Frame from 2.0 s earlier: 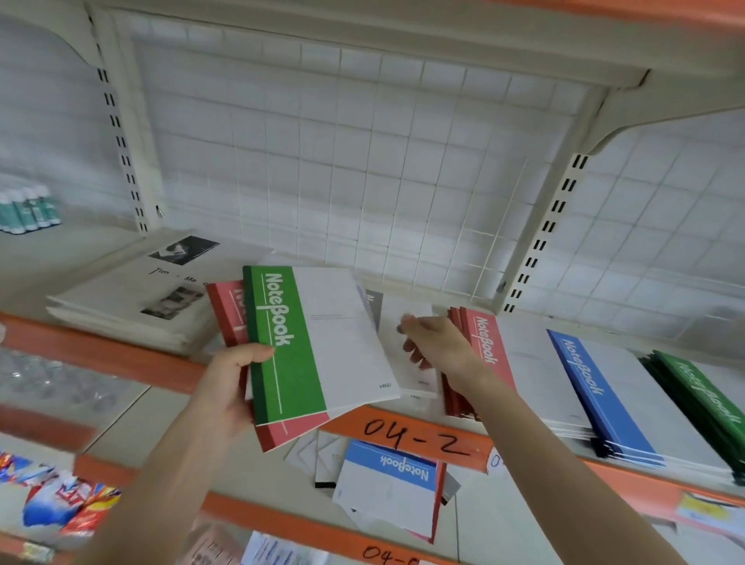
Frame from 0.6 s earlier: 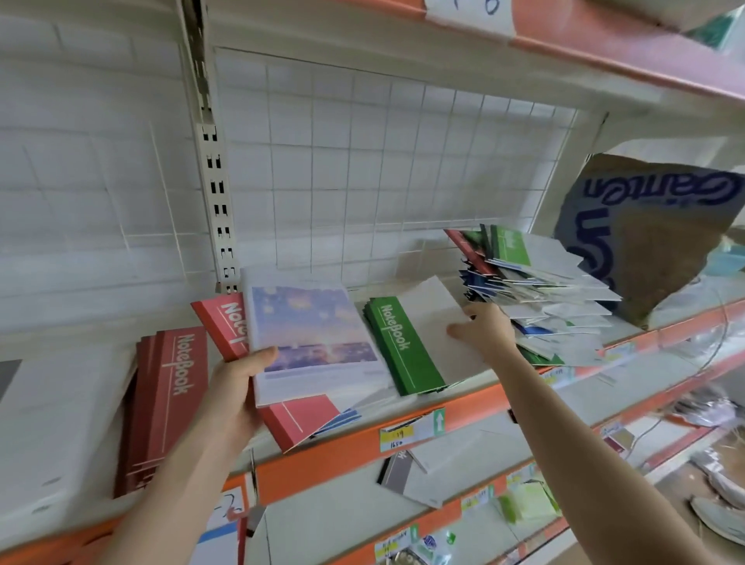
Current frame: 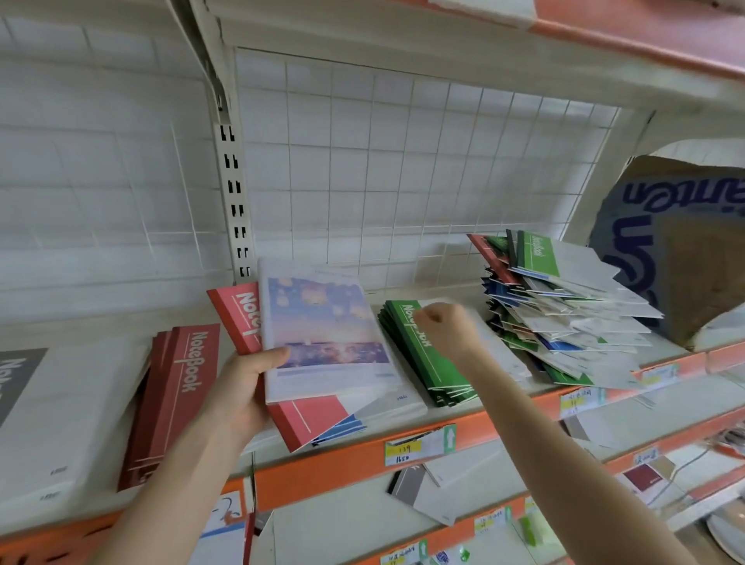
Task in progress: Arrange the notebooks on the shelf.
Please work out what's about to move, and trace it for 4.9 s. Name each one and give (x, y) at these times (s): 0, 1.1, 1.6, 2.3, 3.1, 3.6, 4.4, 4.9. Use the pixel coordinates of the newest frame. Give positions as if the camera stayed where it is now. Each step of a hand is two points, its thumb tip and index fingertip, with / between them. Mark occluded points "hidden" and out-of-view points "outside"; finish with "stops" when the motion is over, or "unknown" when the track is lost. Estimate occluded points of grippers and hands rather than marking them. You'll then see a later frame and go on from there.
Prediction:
red and white notebook: (297, 405) (212, 386) (223, 388) stops
pastel sky picture notebook: (326, 330) (327, 323) (248, 326) outside outside outside hidden hidden
left hand: (296, 351)/(305, 336) (234, 412)/(214, 382) (104, 373)/(133, 352) outside outside outside (352, 364)/(326, 357) (493, 314)/(460, 310)
right hand: (416, 311)/(419, 330) (351, 328)/(350, 323) (283, 329)/(283, 322) outside/(7, 394) outside/(10, 435) outside/(9, 430) (438, 339)/(443, 327) (582, 276)/(573, 273)

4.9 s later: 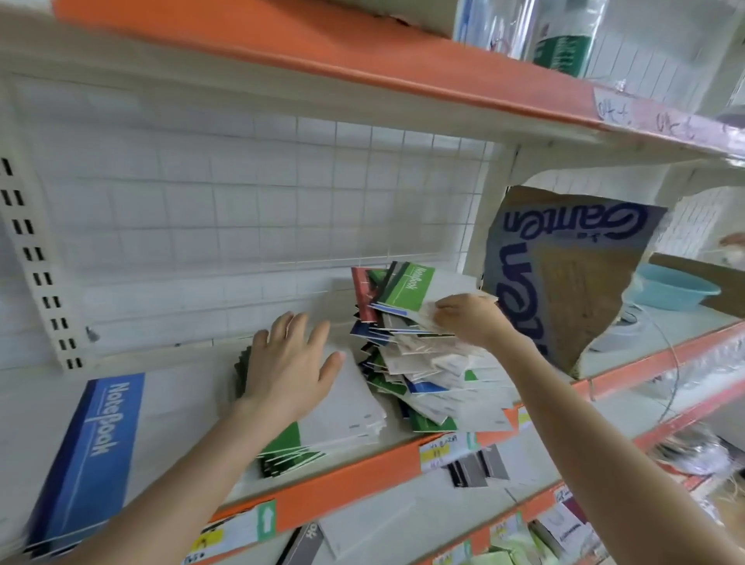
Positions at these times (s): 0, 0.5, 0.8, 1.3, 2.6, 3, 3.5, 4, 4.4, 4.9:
green and white notebook: (431, 291) (466, 283) (435, 311) (368, 325) hidden hidden hidden hidden hidden hidden
gray and white notebook: hidden hidden (446, 291) (430, 294) (328, 352) (333, 354) hidden hidden hidden hidden
blue and white notebook: hidden hidden hidden hidden (433, 299) (422, 309) (319, 363) (300, 389) (283, 452) (283, 455)
red and white notebook: hidden hidden hidden hidden hidden (452, 284) (437, 299) (361, 346) (317, 379) (318, 379)
green and white notebook: hidden hidden hidden hidden hidden hidden (394, 281) (394, 281) (429, 299) (425, 292)
left hand: (329, 359)/(306, 355) (360, 311)/(348, 301) (344, 302)/(356, 318) (309, 325)/(307, 307) (294, 345)/(301, 341) (296, 336)/(307, 343) (292, 357)/(293, 353) (282, 347)/(295, 360) (279, 377)/(280, 377) (276, 373)/(278, 374)
right hand: (438, 309)/(436, 306) (444, 295)/(445, 298) (419, 344)/(414, 345) (422, 309)/(420, 308) (440, 323)/(438, 311) (447, 340)/(436, 337) (422, 320)/(432, 332) (419, 366)/(403, 366) (406, 306)/(411, 289) (424, 304)/(425, 305)

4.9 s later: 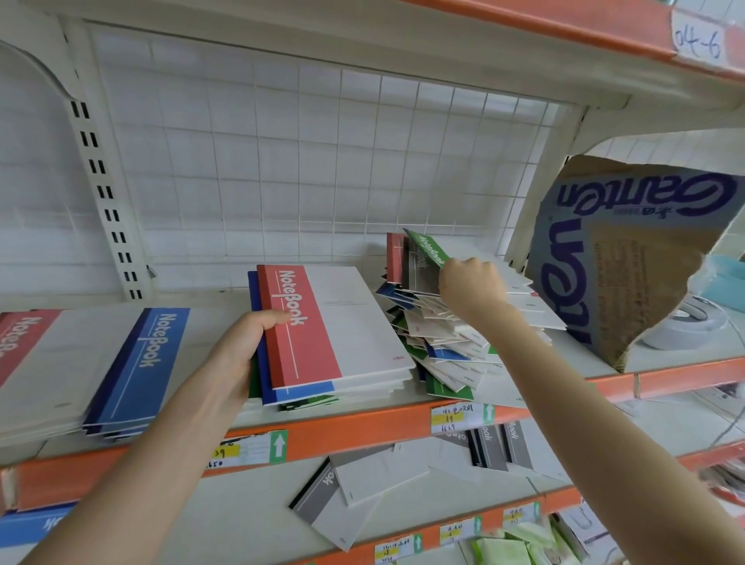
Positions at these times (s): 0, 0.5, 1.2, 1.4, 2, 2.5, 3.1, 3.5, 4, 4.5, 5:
blue and white notebook: (297, 390) (334, 367) (307, 393) (307, 390) (308, 394) (298, 397) (201, 448) (121, 448) (215, 435) (251, 425) (259, 418)
red and white notebook: (334, 324) (326, 331) (297, 359) (297, 357) (296, 368) (282, 369) (179, 419) (217, 427) (256, 435) (304, 417) (314, 404)
green and white notebook: (456, 259) (355, 294) (326, 318) (328, 318) (369, 369) (358, 375) (281, 409) (202, 436) (238, 417) (267, 404) (276, 398)
gray and white notebook: (419, 270) (419, 270) (458, 271) (457, 269) (316, 316) (313, 318) hidden hidden hidden hidden hidden
blue and white notebook: hidden hidden hidden hidden (468, 272) (450, 265) (216, 347) (195, 341) (250, 336) (283, 329) (289, 316)
left hand: (297, 315)/(300, 318) (313, 283)/(321, 294) (301, 310)/(300, 310) (300, 308)/(302, 314) (301, 306)/(304, 306) (286, 301)/(292, 309) (191, 325)/(193, 324) (181, 338)/(164, 329) (213, 359)/(189, 330) (259, 364)/(214, 342) (250, 353)/(233, 357)
right hand: (453, 270)/(455, 272) (399, 355)/(389, 355) (396, 281)/(423, 281) (410, 265)/(420, 265) (360, 317)/(355, 299) (428, 268)/(432, 267) (291, 327)/(293, 333) (257, 360)/(246, 349) (302, 355)/(290, 345) (329, 336)/(313, 329) (337, 329)/(324, 319)

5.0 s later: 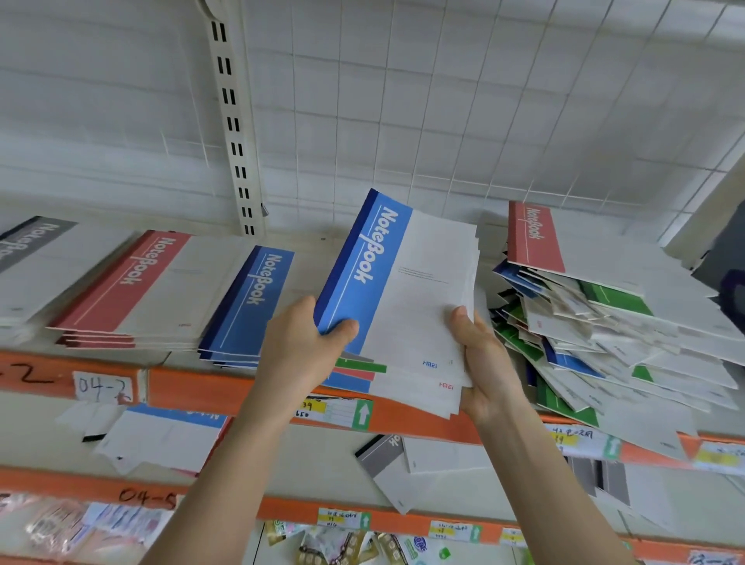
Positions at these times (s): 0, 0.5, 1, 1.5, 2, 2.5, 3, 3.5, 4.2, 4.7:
blue and white notebook: (348, 382) (375, 364) (359, 386) (269, 375) (71, 353) outside (34, 351) (208, 355) (489, 359) (509, 346)
red and white notebook: (407, 386) (421, 354) (409, 380) (299, 366) (38, 331) outside (43, 347) (171, 359) (573, 297) (611, 299)
green and white notebook: (367, 366) (395, 353) (385, 368) (305, 356) (186, 258) (129, 263) (155, 275) (296, 257) (405, 303) (428, 317)
gray and white notebook: hidden (425, 290) (421, 289) (345, 262) (76, 246) (66, 278) (48, 277) stops
blue and white notebook: (398, 285) (291, 305) (227, 285) stops
left hand: (349, 315)/(332, 315) (244, 344)/(225, 313) (361, 294)/(344, 283) (300, 303)/(254, 281) outside outside (88, 283)/(76, 252) (241, 284)/(203, 249) (359, 303)/(338, 266) (404, 364)/(385, 365)
right hand: (445, 307)/(431, 293) (464, 294)/(456, 279) (463, 298)/(453, 279) (375, 276)/(359, 264) (212, 248)/(196, 239) (141, 260)/(131, 250) (171, 273)/(161, 258) (337, 303)/(329, 280) (642, 306)/(635, 286) (663, 312)/(650, 292)

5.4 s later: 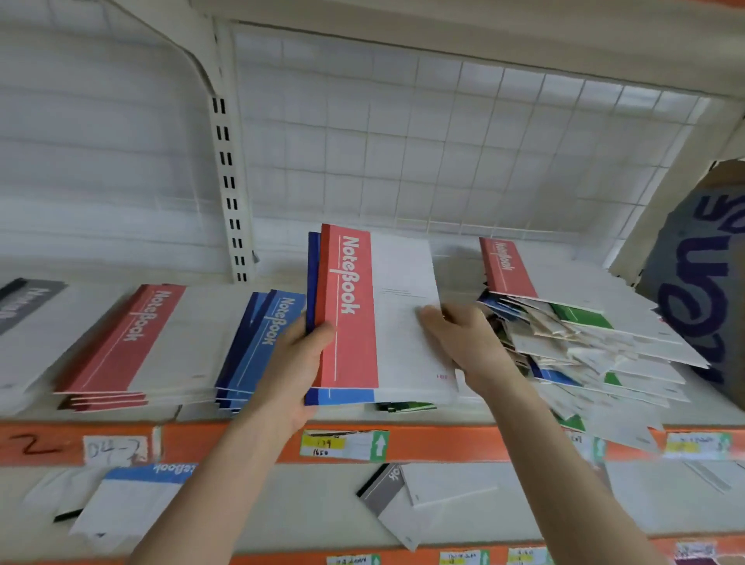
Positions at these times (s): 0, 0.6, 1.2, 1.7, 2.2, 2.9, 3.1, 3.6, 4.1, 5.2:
green and white notebook: hidden hidden hidden outside outside outside outside (92, 299) (232, 317) (447, 360)
gray and white notebook: hidden hidden hidden hidden (116, 289) (99, 307) (42, 292) outside outside hidden
blue and white notebook: (343, 395) (136, 317) (64, 318) (185, 299) (339, 341) (294, 345) stops
red and white notebook: (382, 311) (256, 309) (192, 337) stops
left hand: (337, 310)/(343, 304) (62, 305)/(64, 298) outside (87, 305)/(69, 287) (105, 287)/(108, 281) (76, 312)/(80, 282) (8, 309)/(15, 282) outside (160, 324)/(160, 295) (402, 336)/(387, 313)
right hand: (419, 304)/(426, 327) (267, 305)/(284, 294) (163, 314)/(181, 323) (180, 313)/(212, 303) (346, 350)/(356, 347) (187, 289)/(171, 304) (147, 291)/(124, 297) (188, 300)/(193, 319) (313, 323)/(298, 323) (493, 277)/(516, 250)

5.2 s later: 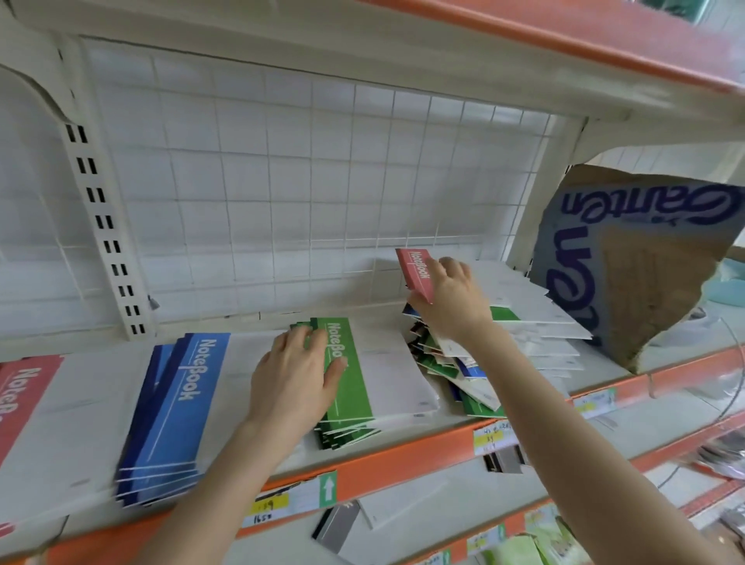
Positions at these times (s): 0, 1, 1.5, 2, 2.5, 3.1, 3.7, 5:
red and white notebook: (454, 277) (417, 359) (435, 367) (431, 416) (429, 419) (421, 413) hidden hidden
green and white notebook: (518, 309) (518, 309) (496, 287) (382, 352) (375, 360) (302, 330) hidden (307, 330)
gray and white notebook: hidden hidden hidden (496, 298) (423, 315) (383, 354) hidden hidden
blue and white notebook: hidden hidden hidden (482, 266) (482, 266) (481, 287) (379, 352) (396, 364)
red and white notebook: hidden hidden hidden hidden hidden hidden (500, 294) (444, 311)
left hand: (333, 364)/(315, 343) (352, 349)/(353, 334) (366, 348)/(366, 331) (353, 334)/(360, 330) (348, 315)/(368, 326) (355, 343)/(357, 330) (351, 326)/(364, 327) (346, 322)/(360, 329)
right hand: (412, 289)/(428, 260) (415, 328)/(402, 321) (462, 304)/(465, 294) (427, 322)/(425, 309) (423, 349)/(403, 332) (450, 303)/(460, 304) (413, 381)/(396, 372) (469, 322)/(456, 323)

